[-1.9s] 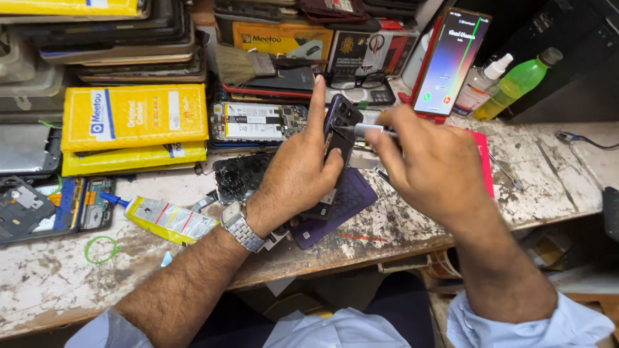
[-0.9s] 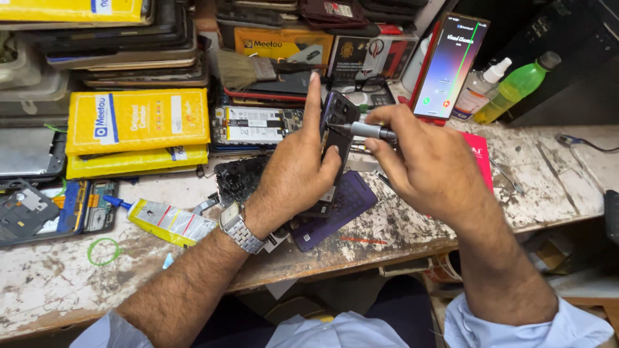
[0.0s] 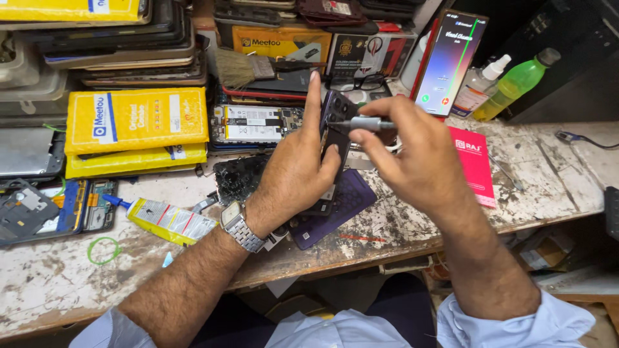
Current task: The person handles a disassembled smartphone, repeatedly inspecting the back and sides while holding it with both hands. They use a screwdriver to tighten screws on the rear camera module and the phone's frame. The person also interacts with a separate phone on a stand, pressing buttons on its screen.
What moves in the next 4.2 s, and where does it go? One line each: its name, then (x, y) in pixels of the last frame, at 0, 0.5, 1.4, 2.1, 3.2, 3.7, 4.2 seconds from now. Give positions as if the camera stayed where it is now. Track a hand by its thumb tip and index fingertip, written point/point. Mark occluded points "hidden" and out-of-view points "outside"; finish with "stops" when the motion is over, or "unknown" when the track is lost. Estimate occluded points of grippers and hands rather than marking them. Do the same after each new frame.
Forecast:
black smartphone with back removed: (331, 152) (320, 131) (308, 124) (332, 152) (333, 150) (338, 149) (339, 150)
silver precision screwdriver: (372, 124) (394, 122) (381, 179) (402, 138) (394, 143) (416, 143) (408, 142)
left hand: (333, 149)/(303, 71) (318, 133)/(283, 70) (320, 116)/(326, 106) (347, 137)/(356, 126) (347, 138)/(354, 126) (346, 146)/(357, 105) (347, 149)/(358, 107)
right hand: (351, 128)/(365, 116) (382, 124)/(399, 111) (368, 180)/(381, 160) (393, 136)/(417, 116) (383, 147)/(409, 126) (404, 144)/(426, 129) (394, 147)/(409, 130)

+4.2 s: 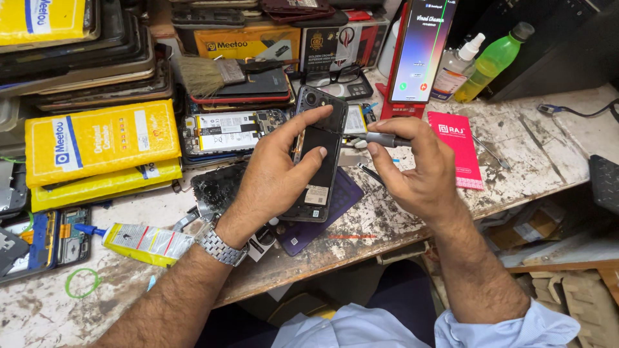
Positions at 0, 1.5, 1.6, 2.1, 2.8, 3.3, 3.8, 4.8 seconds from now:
black smartphone with back removed: (313, 155) (308, 153) (306, 150) (296, 144) (279, 132) (283, 131) (301, 152) (305, 153)
silver precision screwdriver: (383, 139) (368, 135) (364, 129) (350, 129) (371, 172) (361, 181) (379, 134) (366, 141)
left hand: (321, 153)/(328, 108) (313, 148)/(319, 104) (314, 147)/(319, 103) (302, 147)/(304, 105) (282, 113)/(273, 107) (294, 122)/(295, 110) (315, 141)/(319, 132) (314, 134)/(314, 135)
right hand: (370, 145)/(382, 126) (364, 141)/(378, 121) (362, 136)/(373, 120) (348, 133)/(360, 119) (365, 168)/(374, 154) (357, 178)/(364, 160) (376, 136)/(394, 120) (363, 146)/(383, 129)

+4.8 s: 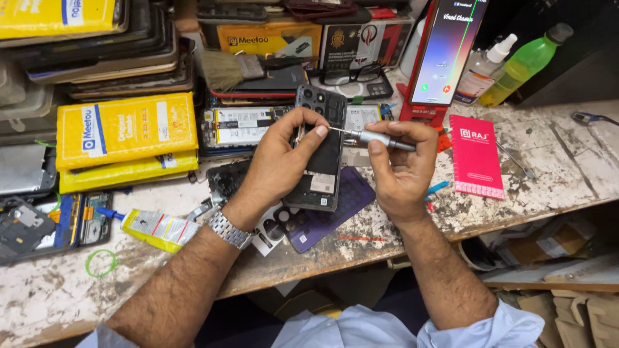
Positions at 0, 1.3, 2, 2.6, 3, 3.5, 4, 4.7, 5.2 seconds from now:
black smartphone with back removed: (315, 149) (317, 152) (309, 125) (305, 113) (305, 113) (305, 111) (302, 114) stops
silver precision screwdriver: (377, 139) (375, 145) (407, 153) (390, 169) (377, 168) (373, 157) (369, 153) stops
left hand: (325, 130)/(326, 131) (324, 132)/(323, 130) (315, 132)/(309, 88) (311, 140)/(298, 72) (311, 142)/(302, 74) (308, 137)/(296, 76) (303, 132)/(286, 80) (303, 129)/(282, 78) (300, 133)/(276, 70)
right hand: (374, 144)/(395, 128) (369, 150)/(391, 133) (402, 154)/(425, 144) (387, 173)/(399, 158) (375, 174)/(379, 160) (374, 168)/(388, 154) (363, 162)/(375, 145) (364, 154)/(375, 142) (355, 154)/(356, 139)

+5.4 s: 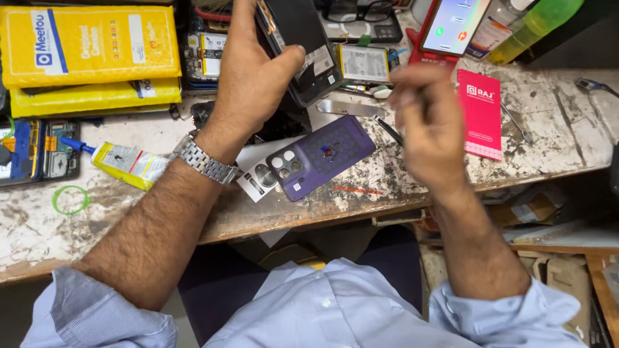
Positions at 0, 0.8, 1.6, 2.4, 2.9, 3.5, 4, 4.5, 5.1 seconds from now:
black smartphone with back removed: (300, 37) (301, 48) (300, 44) (289, 34) (320, 71) (328, 75) (329, 74) (305, 54) (296, 39)
silver precision screwdriver: (406, 99) (367, 133) (387, 124) (401, 117) (414, 66) (407, 72) (405, 76) (409, 91) (360, 123)
small blue phone component: (325, 149) (322, 152) (296, 158) stops
left hand: (298, 52)/outside (298, 51)/(281, 18) (300, 54)/(280, 6) (305, 45)/(305, 12) (335, 64)/(341, 54) (340, 68)/(343, 64) (341, 68)/(344, 63) (316, 57)/(312, 17) (298, 69)/outside
right hand: (391, 102)/(389, 85) (326, 163)/(341, 149) (383, 127)/(393, 84) (391, 120)/(416, 96) (409, 68)/(438, 47) (402, 75)/(428, 53) (398, 85)/(420, 61) (397, 100)/(425, 80) (351, 131)/(364, 110)

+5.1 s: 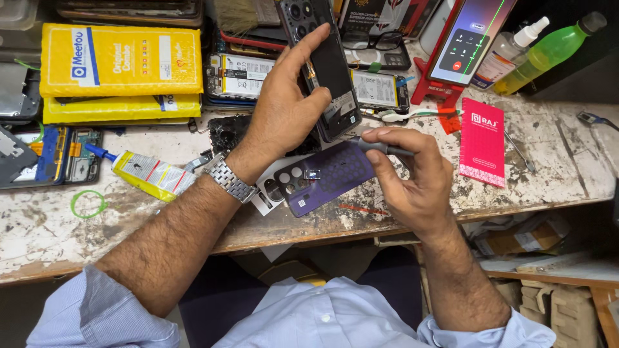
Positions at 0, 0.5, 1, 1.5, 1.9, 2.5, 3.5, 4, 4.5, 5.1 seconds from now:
silver precision screwdriver: (379, 147) (371, 147) (368, 147) (367, 148) (367, 145) (368, 139) (361, 125) (356, 127) (385, 172) (379, 171)
left hand: (321, 93)/(326, 26) (320, 92)/(326, 26) (320, 94)/(326, 26) (320, 94)/(325, 27) (321, 92)/(326, 26) (317, 92)/(320, 24) (316, 89)/(314, 20) (315, 87)/(311, 21) (323, 71)/(318, 40) (326, 68)/(333, 55)
right hand: (370, 153)/(383, 135) (362, 157)/(368, 137) (362, 158)/(366, 140) (363, 160)/(365, 145) (359, 156)/(366, 133) (361, 152)/(371, 126) (352, 135)/(352, 112) (345, 138)/(348, 114) (373, 170)/(384, 159) (368, 172)/(376, 160)

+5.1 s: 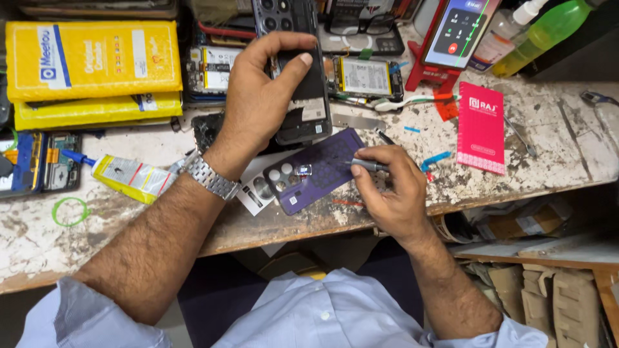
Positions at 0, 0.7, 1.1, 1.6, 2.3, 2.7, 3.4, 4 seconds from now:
black smartphone with back removed: (295, 66) (328, 105) (328, 104) (327, 102) (336, 110) (336, 111) (335, 111) (328, 111)
silver precision screwdriver: (368, 165) (409, 105) (397, 111) (395, 112) (435, 73) (431, 73) (416, 63) (411, 61)
left hand: (306, 60)/(312, 44) (345, 96)/(351, 88) (343, 92)/(347, 90) (342, 95)/(346, 92) (346, 102)/(361, 84) (346, 104)/(361, 85) (345, 104)/(358, 88) (339, 102)/(354, 84)
right hand: (357, 167)/(366, 154) (401, 112)/(418, 94) (391, 118)/(407, 102) (387, 122)/(403, 102) (424, 76)/(439, 57) (419, 78)/(433, 57) (408, 80)/(414, 61) (410, 70)/(431, 55)

